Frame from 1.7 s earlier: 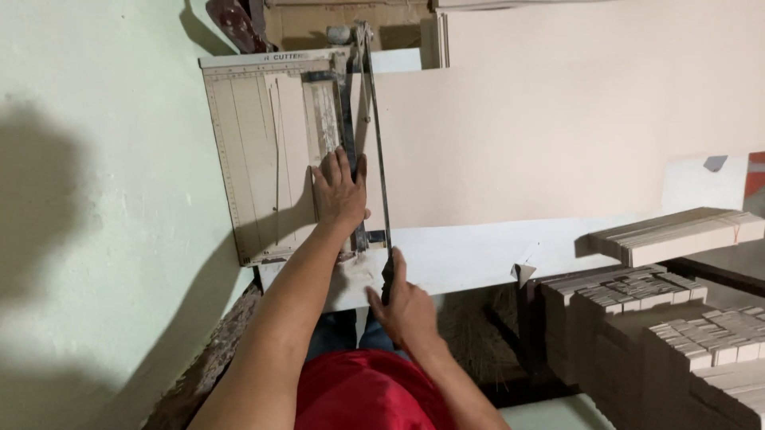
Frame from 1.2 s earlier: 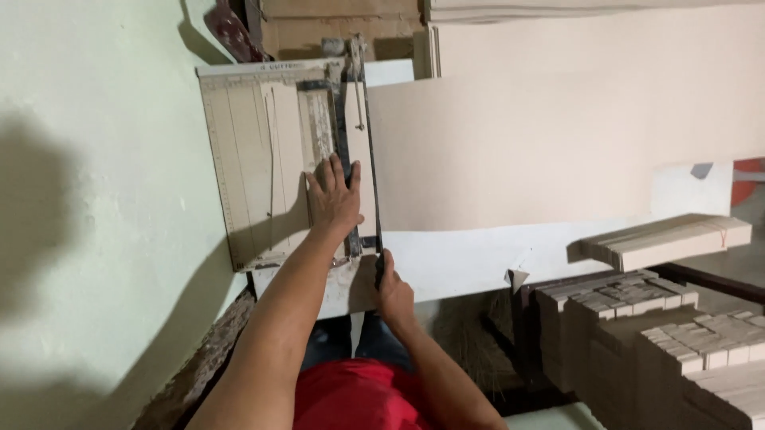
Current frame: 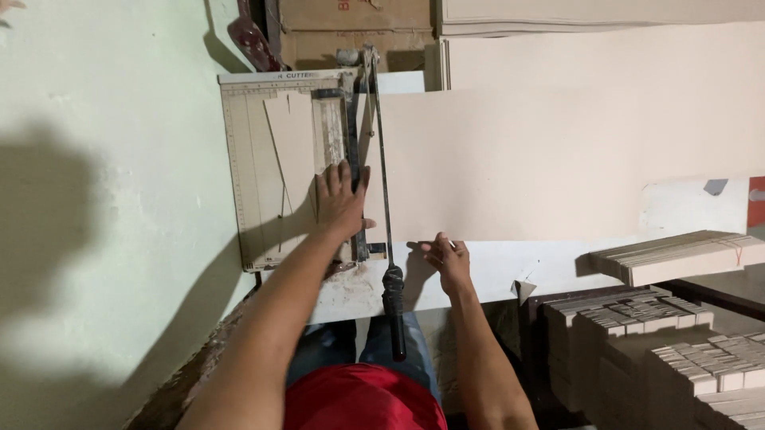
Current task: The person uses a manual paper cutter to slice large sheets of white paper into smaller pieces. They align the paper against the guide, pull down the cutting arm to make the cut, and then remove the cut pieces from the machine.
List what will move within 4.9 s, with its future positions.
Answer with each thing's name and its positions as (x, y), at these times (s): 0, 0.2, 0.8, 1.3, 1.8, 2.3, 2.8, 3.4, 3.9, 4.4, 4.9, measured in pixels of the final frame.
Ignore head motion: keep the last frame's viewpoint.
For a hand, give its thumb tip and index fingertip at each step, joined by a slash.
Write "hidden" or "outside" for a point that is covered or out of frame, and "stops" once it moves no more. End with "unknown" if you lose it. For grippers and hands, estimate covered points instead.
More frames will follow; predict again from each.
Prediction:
large off-white paper sheet: (502, 165) (504, 165) (512, 163) (518, 164) (506, 178) (492, 160) (503, 161) (503, 161) (555, 158) (622, 135) (560, 117)
cutter blade arm with black handle: (387, 220) (387, 220) (385, 199) (389, 217) (389, 217) (389, 217) (383, 182) (389, 217) stops
narrow off-white paper strip: hidden hidden (372, 160) (312, 173) (304, 159) (304, 159) (304, 159) hidden hidden hidden hidden
narrow off-white paper strip: hidden hidden hidden hidden hidden hidden (372, 159) (319, 173) (305, 152) (296, 156) (296, 160)
left hand: (374, 221)/(366, 172) (371, 224)/(365, 172) (376, 218)/(374, 174) (321, 242)/(325, 239) (356, 201)/(356, 179) (371, 215)/(364, 165) (369, 213)/(366, 161) (341, 234)/(340, 230) (318, 172)/(295, 145) (318, 188)/(272, 169) (307, 201)/(273, 185)
right hand: (440, 232)/(437, 240) (418, 248)/(420, 248) (380, 297)/(405, 262) (473, 227)/(470, 237) (454, 244)/(455, 253) (430, 233)/(425, 249) (381, 286)/(397, 258) (455, 239)/(457, 244) (588, 225)/(600, 233) outside (544, 182)/(562, 191)

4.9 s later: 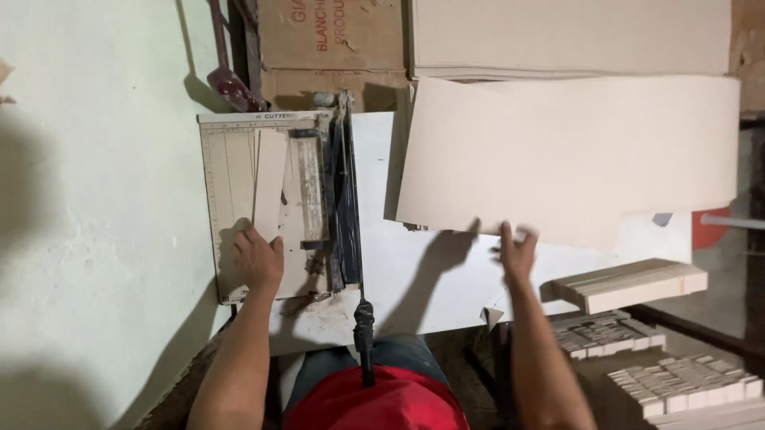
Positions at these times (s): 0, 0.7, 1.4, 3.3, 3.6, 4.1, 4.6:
large off-white paper sheet: (514, 160) (480, 231) (461, 233) (455, 205) (461, 200) (440, 201) (442, 199)
narrow off-white paper strip: hidden hidden hidden (337, 220) (276, 214) stops
left hand: (279, 237)/(245, 222) (295, 261)/(281, 238) (309, 260)/(301, 237) (346, 276)/(341, 284) (277, 260)/(283, 263) (343, 257)/(336, 212) (343, 258)/(337, 207)
right hand: (501, 219)/(519, 225) (456, 285)/(461, 285) (440, 296)/(444, 298) (386, 307)/(385, 295) (426, 260)/(434, 268) (398, 259)/(392, 272) (345, 334)/(368, 296)

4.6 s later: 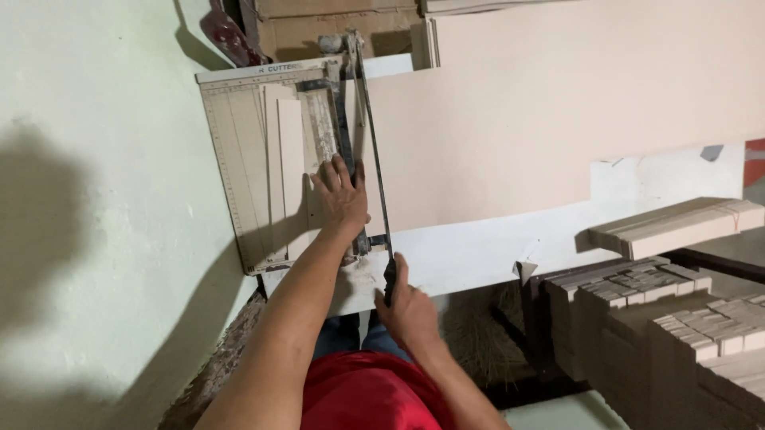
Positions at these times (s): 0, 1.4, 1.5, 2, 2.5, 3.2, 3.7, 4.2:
large off-white paper sheet: (473, 143) (485, 147) (487, 156) (463, 144) (466, 144) (468, 146) (477, 148) (475, 143)
cutter blade arm with black handle: (381, 195) (384, 210) (384, 210) (384, 210) (376, 181) (380, 212) stops
narrow off-white paper strip: hidden (292, 171) (285, 164) (277, 160) (277, 160) (277, 160) hidden hidden
narrow off-white paper strip: hidden hidden hidden hidden hidden (361, 160) (280, 180) (274, 158)
left hand: (367, 218)/(356, 165) (297, 214)/(309, 204) (292, 210)/(303, 201) (368, 211)/(360, 159) (364, 215)/(357, 160) (371, 208)/(365, 183) (308, 234)/(304, 239) (298, 194)/(251, 162)
right hand: (378, 296)/(399, 255) (462, 214)/(460, 222) (463, 224)/(463, 233) (426, 218)/(422, 229) (381, 283)/(396, 254) (389, 283)/(403, 253) (381, 230)/(379, 225) (465, 208)/(466, 220)

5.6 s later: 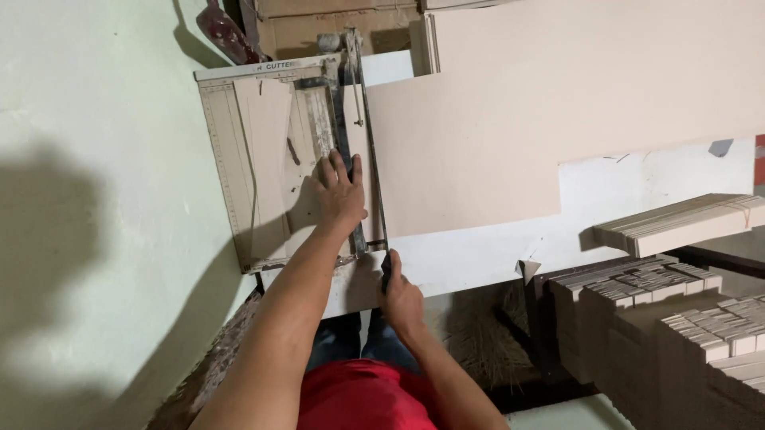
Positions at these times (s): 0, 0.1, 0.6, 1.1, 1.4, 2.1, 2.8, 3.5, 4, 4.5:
large off-white paper sheet: (459, 149) (466, 149) (466, 149) (452, 169) (446, 145) (455, 143) (459, 143) (439, 146) stops
cutter blade arm with black handle: (375, 179) (375, 172) (381, 208) (381, 208) (381, 208) (374, 172) (383, 209) (383, 209) (374, 174) (386, 210)
narrow off-white paper strip: hidden (362, 157) (333, 173) (273, 159) (270, 155) (270, 155) hidden hidden hidden hidden
narrow off-white paper strip: hidden hidden hidden hidden hidden (362, 150) (278, 155) stops
left hand: (364, 211)/(355, 159) (364, 212)/(354, 159) (350, 231)/(347, 236) (303, 206)/(300, 195) (369, 214)/(353, 161) (364, 216)/(354, 154) (303, 222)/(307, 221) (373, 208)/(359, 155) (359, 207)/(356, 152) (351, 192)/(341, 206)
right hand: (385, 287)/(395, 251) (388, 284)/(395, 249) (438, 236)/(444, 238) (439, 235)/(440, 244) (427, 217)/(424, 224) (388, 283)/(396, 249) (455, 207)/(461, 218) (428, 217)/(423, 232) (383, 280)/(394, 249) (411, 251)/(412, 249)

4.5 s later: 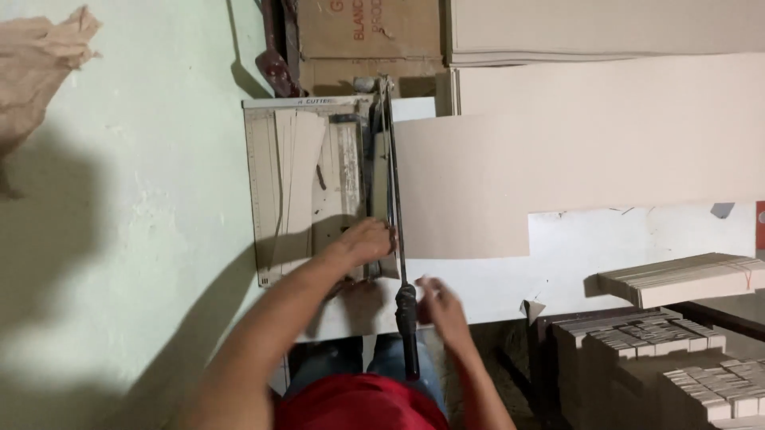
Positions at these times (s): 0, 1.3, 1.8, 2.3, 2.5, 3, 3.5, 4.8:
large off-white paper sheet: (461, 188) (445, 188) (452, 186) (452, 186) (452, 186) (455, 194) (432, 188) (429, 185)
cutter blade arm with black handle: (400, 241) (396, 220) (392, 203) (398, 241) stops
narrow off-white paper strip: (381, 193) (314, 194) (314, 194) (314, 194) hidden hidden hidden hidden
narrow off-white paper strip: hidden hidden (383, 185) (376, 204) (321, 191) (315, 188) (305, 182) (293, 180)
left hand: (370, 221)/(359, 233) (378, 247)/(379, 188) (381, 247)/(379, 192) (376, 255)/(380, 249) (329, 252)/(329, 255) (330, 200)/(282, 168) (313, 194)/(294, 173) (375, 239)/(374, 189)
right hand: (423, 282)/(423, 280) (379, 316)/(408, 279) (392, 311)/(403, 280) (423, 288)/(415, 277) (436, 273)/(430, 278) (469, 253)/(467, 265) (436, 252)/(429, 257) (408, 274)/(407, 275)

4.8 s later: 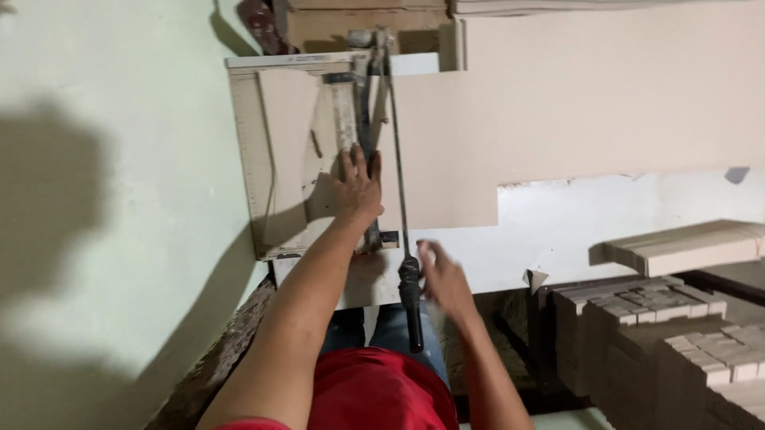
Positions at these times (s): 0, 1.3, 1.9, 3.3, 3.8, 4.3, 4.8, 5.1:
large off-white paper sheet: (436, 149) (450, 154) (427, 155) (443, 154) (448, 158) (420, 156) stops
cutter blade arm with black handle: (403, 205) (403, 205) (403, 205) (403, 205) (403, 205) (403, 205) (403, 205) (398, 180)
narrow off-white paper strip: hidden (324, 161) (301, 153) (301, 153) hidden hidden hidden hidden
narrow off-white paper strip: hidden hidden hidden (345, 163) (304, 149) (289, 149) stops
left hand: (380, 208)/(377, 155) (349, 228)/(347, 232) (373, 207)/(376, 166) (361, 231)/(358, 234) (326, 159)/(284, 115) (344, 163)/(327, 123) (384, 212)/(380, 155) (382, 212)/(381, 157)
right hand: (416, 246)/(414, 246) (454, 230)/(465, 236) (440, 226)/(436, 229) (447, 246)/(448, 235) (486, 212)/(493, 194) (456, 210)/(462, 194) (445, 227)/(456, 203) (393, 288)/(412, 250)

